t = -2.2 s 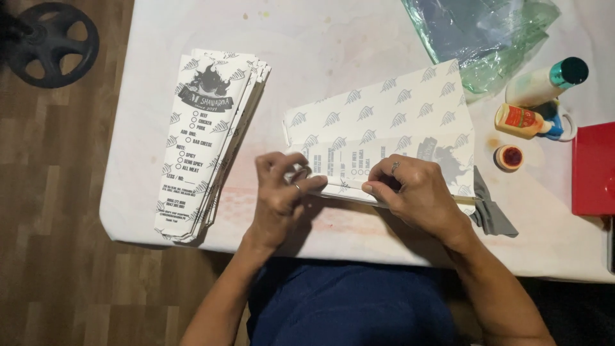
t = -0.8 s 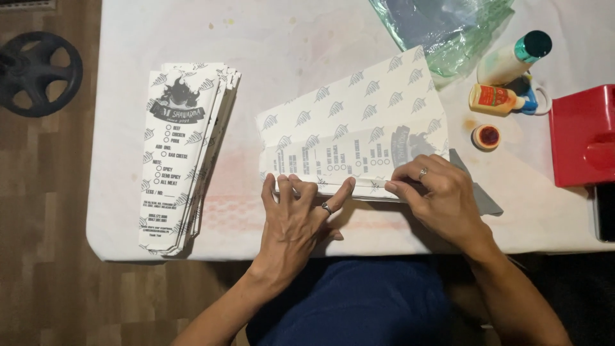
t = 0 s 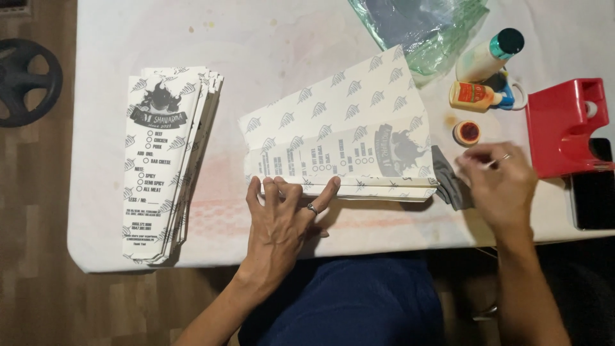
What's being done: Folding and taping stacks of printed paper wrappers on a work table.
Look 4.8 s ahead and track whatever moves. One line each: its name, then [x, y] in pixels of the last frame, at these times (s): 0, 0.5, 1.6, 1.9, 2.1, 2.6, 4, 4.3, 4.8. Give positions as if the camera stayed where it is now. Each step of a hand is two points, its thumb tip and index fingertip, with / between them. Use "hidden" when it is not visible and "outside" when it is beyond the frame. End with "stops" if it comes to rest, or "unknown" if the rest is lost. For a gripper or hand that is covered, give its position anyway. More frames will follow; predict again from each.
small round jar with orange-red top: [467, 133] [374, 178] [308, 181] [291, 182] [298, 183] hidden [221, 177] stops
left hand: [307, 223]/[333, 180] [298, 211]/[335, 181] [330, 230]/[332, 179] [326, 223]/[303, 172] [320, 210]/[308, 181] [328, 195]/[320, 185] [329, 205]/[331, 192] [339, 202]/[330, 177] [344, 198]/[328, 168]
right hand: [460, 161]/[468, 154] [383, 193]/[371, 173] [378, 201]/[372, 183] [295, 194]/[292, 156] [307, 205]/[316, 159] [352, 193]/[352, 189] [346, 183]/[346, 183] [344, 170]/[347, 173] [329, 68]/[329, 64]

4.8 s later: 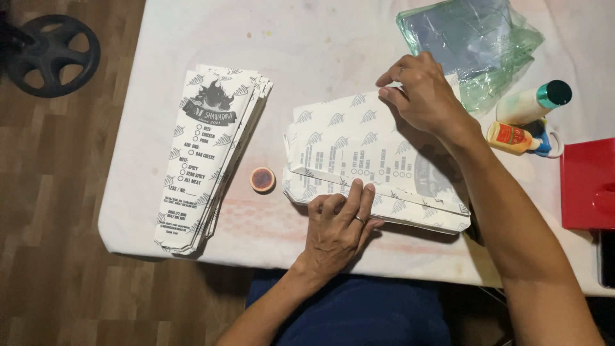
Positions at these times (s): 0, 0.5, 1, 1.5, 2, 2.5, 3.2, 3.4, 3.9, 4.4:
printed paper wrapper: [379, 152] [381, 170] [379, 174] [382, 176] [385, 179] [385, 180] [386, 180] [385, 181] [387, 167] [380, 176]
left hand: [383, 219]/[371, 187] [382, 216]/[372, 186] [335, 181]/[337, 174] [327, 178]/[331, 175] [326, 177]/[332, 177] [341, 185]/[342, 186] [387, 234]/[384, 183] [385, 228]/[386, 185] [357, 225]/[350, 237] [382, 219]/[384, 179]
right hand: [380, 91]/[379, 88] [380, 188]/[383, 187] [377, 186]/[379, 190] [398, 197]/[396, 197] [423, 202]/[422, 203] [423, 202]/[422, 203] [449, 236]/[440, 203] [391, 183]/[398, 173] [250, 182]/[243, 175] [389, 169]/[382, 163]

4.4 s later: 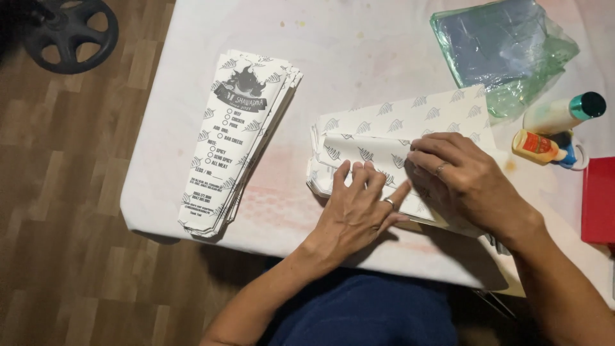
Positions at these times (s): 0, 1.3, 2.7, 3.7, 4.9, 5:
small round jar with orange-red top: hidden [338, 142] hidden [519, 179] [528, 180] [528, 180]
printed paper wrapper: [406, 175] [412, 181] [412, 177] [243, 101] [231, 143] [231, 143]
printed paper wrapper: [408, 119] [408, 119] [408, 119] [408, 119] [408, 152] [407, 152]
left hand: [405, 217]/[408, 178] [390, 209]/[394, 183] [403, 208]/[400, 178] [191, 143]/[203, 132] [316, 181]/[306, 164] [350, 198]/[354, 184]
right hand: [416, 168]/[410, 161] [338, 151]/[331, 137] [488, 160]/[491, 144] [528, 183]/[538, 166] [424, 215]/[432, 205] [426, 214]/[426, 205]

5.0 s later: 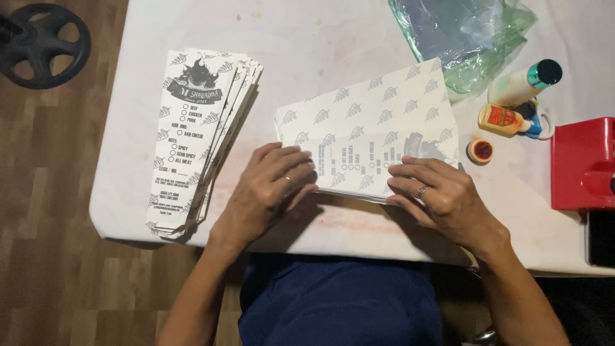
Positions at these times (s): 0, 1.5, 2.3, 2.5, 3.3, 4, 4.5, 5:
left hand: [314, 185]/[315, 170] [326, 186]/[323, 171] [328, 176]/[320, 173] [328, 185]/[321, 177] [297, 182]/[294, 179] [297, 168]/[286, 175] [295, 164]/[275, 161] [313, 193]/[322, 176]
right hand: [387, 193]/[387, 185] [381, 191]/[388, 184] [379, 195]/[388, 185] [381, 187]/[389, 187] [347, 188]/[349, 188] [349, 180]/[348, 172] [352, 182]/[350, 174] [370, 184]/[375, 183]

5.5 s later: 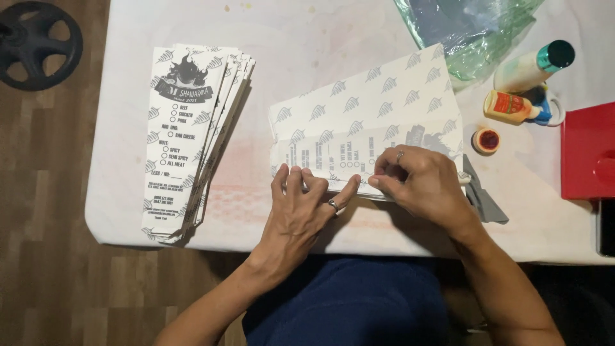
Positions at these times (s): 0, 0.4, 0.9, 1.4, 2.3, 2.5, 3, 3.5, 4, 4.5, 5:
small round jar with orange-red top: [485, 140] [485, 140] [485, 140] [490, 138] [382, 185] [447, 189] [316, 175] [369, 181] [424, 188] [320, 169] hidden
left hand: [330, 206]/[354, 180] [322, 198]/[372, 176] [325, 199]/[374, 175] [318, 192]/[378, 176] [327, 207]/[374, 176] [322, 201]/[373, 177] [335, 199]/[326, 163] [349, 203]/[333, 170] [343, 198]/[332, 170] [335, 194]/[331, 166] [364, 188]/[359, 176]
right hand: [376, 180]/[379, 172] [401, 180]/[405, 179] [423, 183]/[436, 180] [470, 148]/[493, 141] [377, 205]/[378, 183] [441, 206]/[445, 188] [315, 182]/[317, 156] [461, 210]/[485, 168] [424, 206]/[423, 184] [316, 190]/[323, 141] [370, 191]/[367, 182]

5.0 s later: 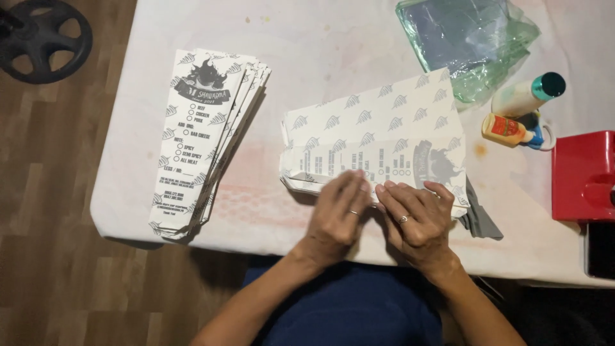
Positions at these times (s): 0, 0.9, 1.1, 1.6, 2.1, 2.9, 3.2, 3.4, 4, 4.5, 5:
printed paper wrapper: [377, 140] [380, 141] [379, 139] [383, 131] [380, 139] [382, 161] [384, 163] [384, 163] [386, 164] [384, 168] [385, 170]
left hand: [374, 195]/[370, 184] [268, 175]/[263, 161] [289, 186]/[294, 177] [366, 205]/[363, 188] [377, 204]/[367, 173] [357, 187]/[357, 173] [339, 165]/[341, 161] [336, 163]/[339, 161] [340, 162]/[344, 161] [347, 176]/[347, 176] [356, 188]/[372, 168]
right hand: [377, 200]/[376, 191] [377, 190]/[378, 189] [377, 188]/[380, 189] [375, 174]/[379, 177] [378, 83]/[379, 82] [376, 170]/[377, 173] [375, 172]/[376, 175] [388, 177]/[386, 179] [419, 185]/[416, 187] [421, 187]/[417, 188] [428, 215]/[432, 191]

